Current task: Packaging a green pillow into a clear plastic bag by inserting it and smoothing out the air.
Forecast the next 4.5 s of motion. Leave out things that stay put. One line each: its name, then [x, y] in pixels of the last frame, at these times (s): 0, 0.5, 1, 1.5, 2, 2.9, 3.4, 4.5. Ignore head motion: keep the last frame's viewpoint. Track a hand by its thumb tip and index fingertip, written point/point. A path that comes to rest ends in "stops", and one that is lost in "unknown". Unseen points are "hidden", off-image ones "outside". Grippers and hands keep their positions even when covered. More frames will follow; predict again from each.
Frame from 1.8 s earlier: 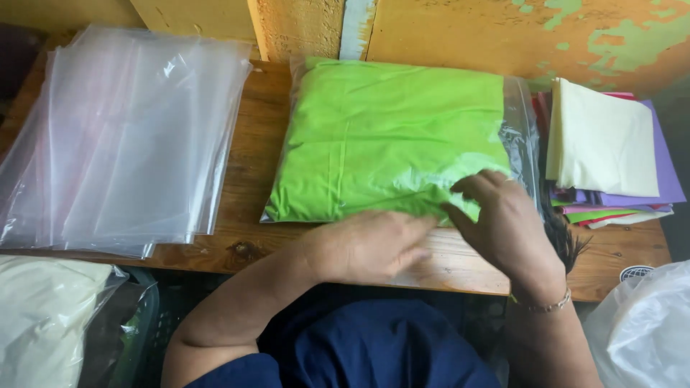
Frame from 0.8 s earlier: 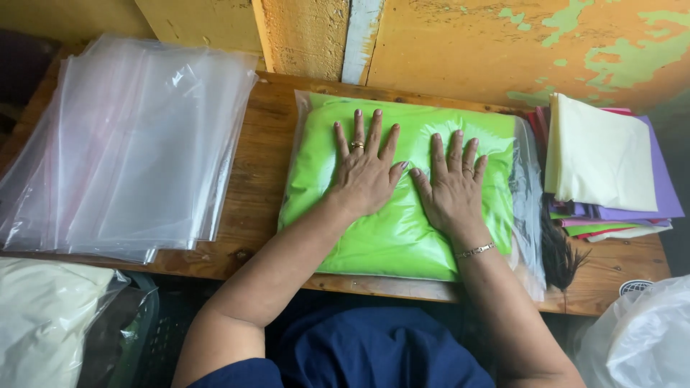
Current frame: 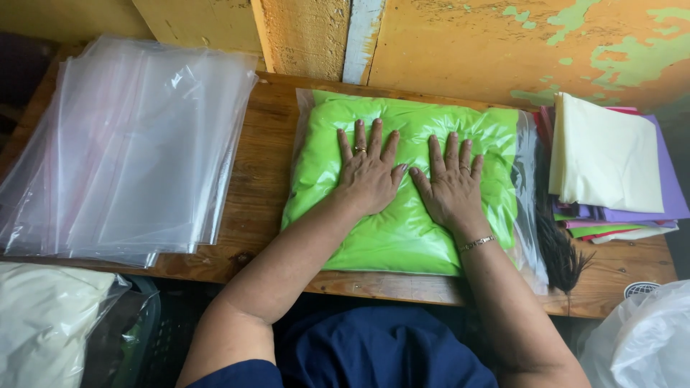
green pillow in clear plastic bag: [410, 185] [411, 184] [410, 186] [411, 184] [409, 184] [402, 180] [377, 178] [386, 178]
left hand: [403, 164]/[393, 134] [405, 169]/[393, 140] [404, 152]/[383, 114] [415, 151]/[392, 114] [398, 151]/[385, 145] [416, 156]/[402, 117] [425, 159]/[409, 112] [411, 150]/[364, 108]
right hand: [408, 170]/[433, 138] [409, 173]/[433, 142] [420, 178]/[444, 140] [412, 152]/[435, 129] [507, 148]/[539, 148] [473, 127]/[477, 144] [420, 113]/[414, 118] [450, 123]/[460, 115]

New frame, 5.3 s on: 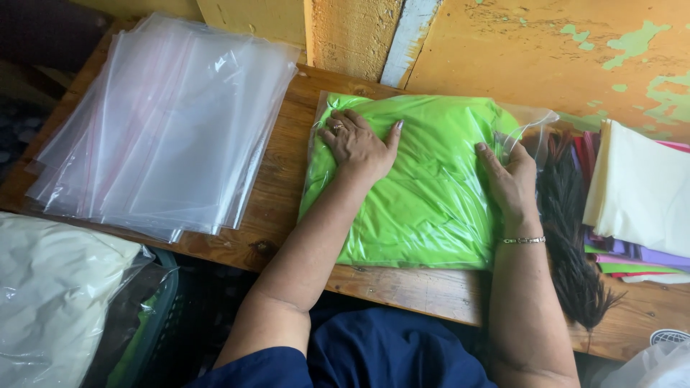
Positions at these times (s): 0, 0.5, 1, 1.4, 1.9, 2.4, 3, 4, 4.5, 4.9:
green pillow in clear plastic bag: [410, 181] [405, 182] [401, 181] [422, 183] [427, 185] stops
left hand: [399, 122]/[346, 113] [437, 136]/[412, 103] [440, 137]/[418, 102] [440, 153]/[419, 106] [441, 152]/[420, 113] [442, 151]/[421, 117] [437, 159]/[423, 121] [425, 154]/[425, 126] stops
right hand: [478, 140]/[491, 134] [455, 150]/[458, 144] [440, 142]/[449, 142] [536, 141]/[556, 130] [443, 155]/[462, 133] [441, 167]/[464, 145] [436, 144]/[452, 123] [434, 148]/[447, 126] stops

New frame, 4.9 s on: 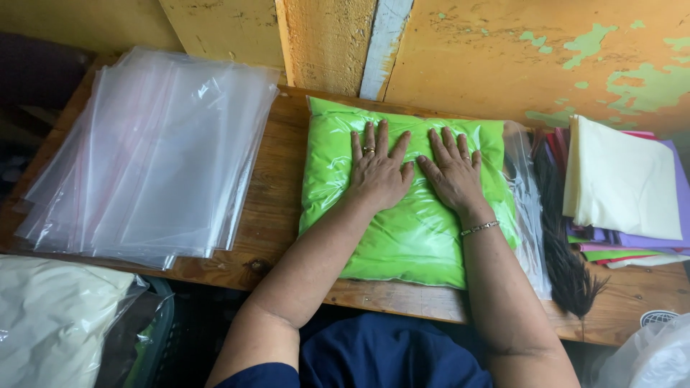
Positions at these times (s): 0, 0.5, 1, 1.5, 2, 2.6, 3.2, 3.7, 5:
left hand: [411, 163]/[407, 134] [410, 162]/[406, 133] [411, 162]/[407, 133] [411, 161]/[406, 131] [409, 160]/[407, 137] [426, 165]/[410, 140] [416, 214]/[398, 174] [413, 208]/[400, 169] [406, 163]/[390, 132]
right hand: [416, 157]/[431, 131] [416, 158]/[431, 131] [417, 157]/[432, 130] [429, 153]/[442, 139] [415, 164]/[427, 137] [390, 242]/[413, 204] [456, 213]/[486, 186] [446, 210]/[476, 187] [428, 173]/[453, 149]

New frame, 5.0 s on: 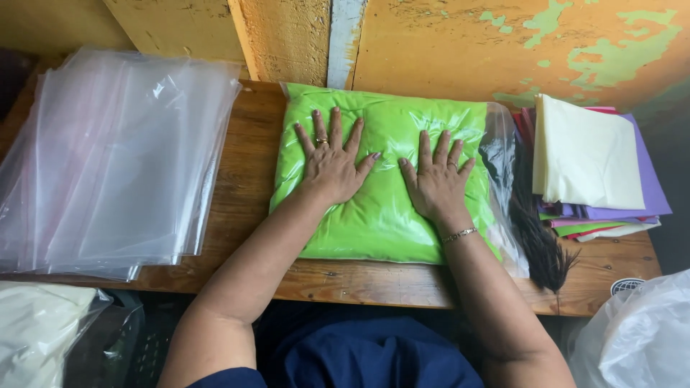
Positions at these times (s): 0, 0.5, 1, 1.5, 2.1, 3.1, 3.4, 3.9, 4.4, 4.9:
green pillow in clear plastic bag: [392, 178] [390, 184] [383, 208] [384, 205] stops
left hand: [376, 152]/[358, 120] [371, 174]/[356, 142] [411, 159]/[391, 133] [398, 158]/[390, 132] [397, 168]/[390, 139] [397, 168]/[390, 137] [396, 161]/[389, 132] [416, 174]/[404, 140] [389, 204]/[376, 167] [404, 217]/[393, 179]
right hand: [400, 160]/[424, 134] [416, 168]/[433, 139] [405, 159]/[422, 134] [398, 158]/[418, 132] [399, 165]/[419, 138] [400, 160]/[422, 134] [393, 209]/[413, 177] [391, 211]/[407, 178] [414, 233]/[430, 190] [402, 254]/[421, 215]

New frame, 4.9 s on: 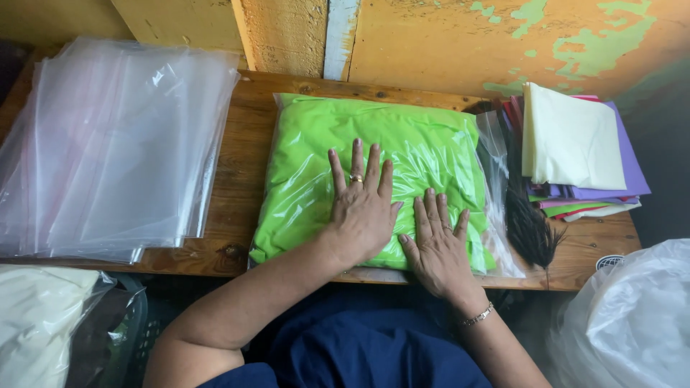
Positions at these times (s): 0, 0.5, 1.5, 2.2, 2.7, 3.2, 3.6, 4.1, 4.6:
green pillow in clear plastic bag: [379, 186] [382, 187] [386, 189] [390, 195] [390, 191] [395, 197] stops
left hand: [401, 198]/[389, 163] [392, 241]/[379, 198] [383, 201]/[371, 166] [398, 188]/[385, 155] [397, 183]/[384, 156] [379, 152]/[373, 126] stops
right hand: [398, 237]/[417, 199] [401, 258]/[425, 214] [396, 188]/[411, 161] [413, 197]/[427, 173] [404, 171]/[417, 145] stops

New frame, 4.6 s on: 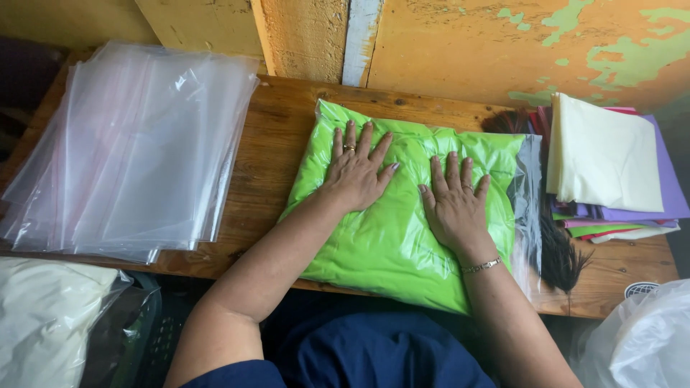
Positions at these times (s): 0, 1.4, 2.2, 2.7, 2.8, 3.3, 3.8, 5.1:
green pillow in clear plastic bag: [410, 207] [413, 200] [408, 201] [404, 202] [403, 202] [399, 202] [393, 198] [395, 196]
left hand: [396, 163]/[389, 136] [411, 175]/[412, 151] [416, 188]/[406, 151] [426, 212]/[427, 167] [445, 213]/[445, 167] [481, 170]/[469, 140] [483, 182]/[483, 134] [478, 189]/[470, 152]
right hand: [418, 185]/[434, 160] [419, 173]/[426, 156] [440, 166]/[456, 147] [512, 196]/[531, 200] [521, 198]/[535, 200] [549, 169]/[541, 178] [514, 146]/[466, 153] [506, 148]/[478, 165]

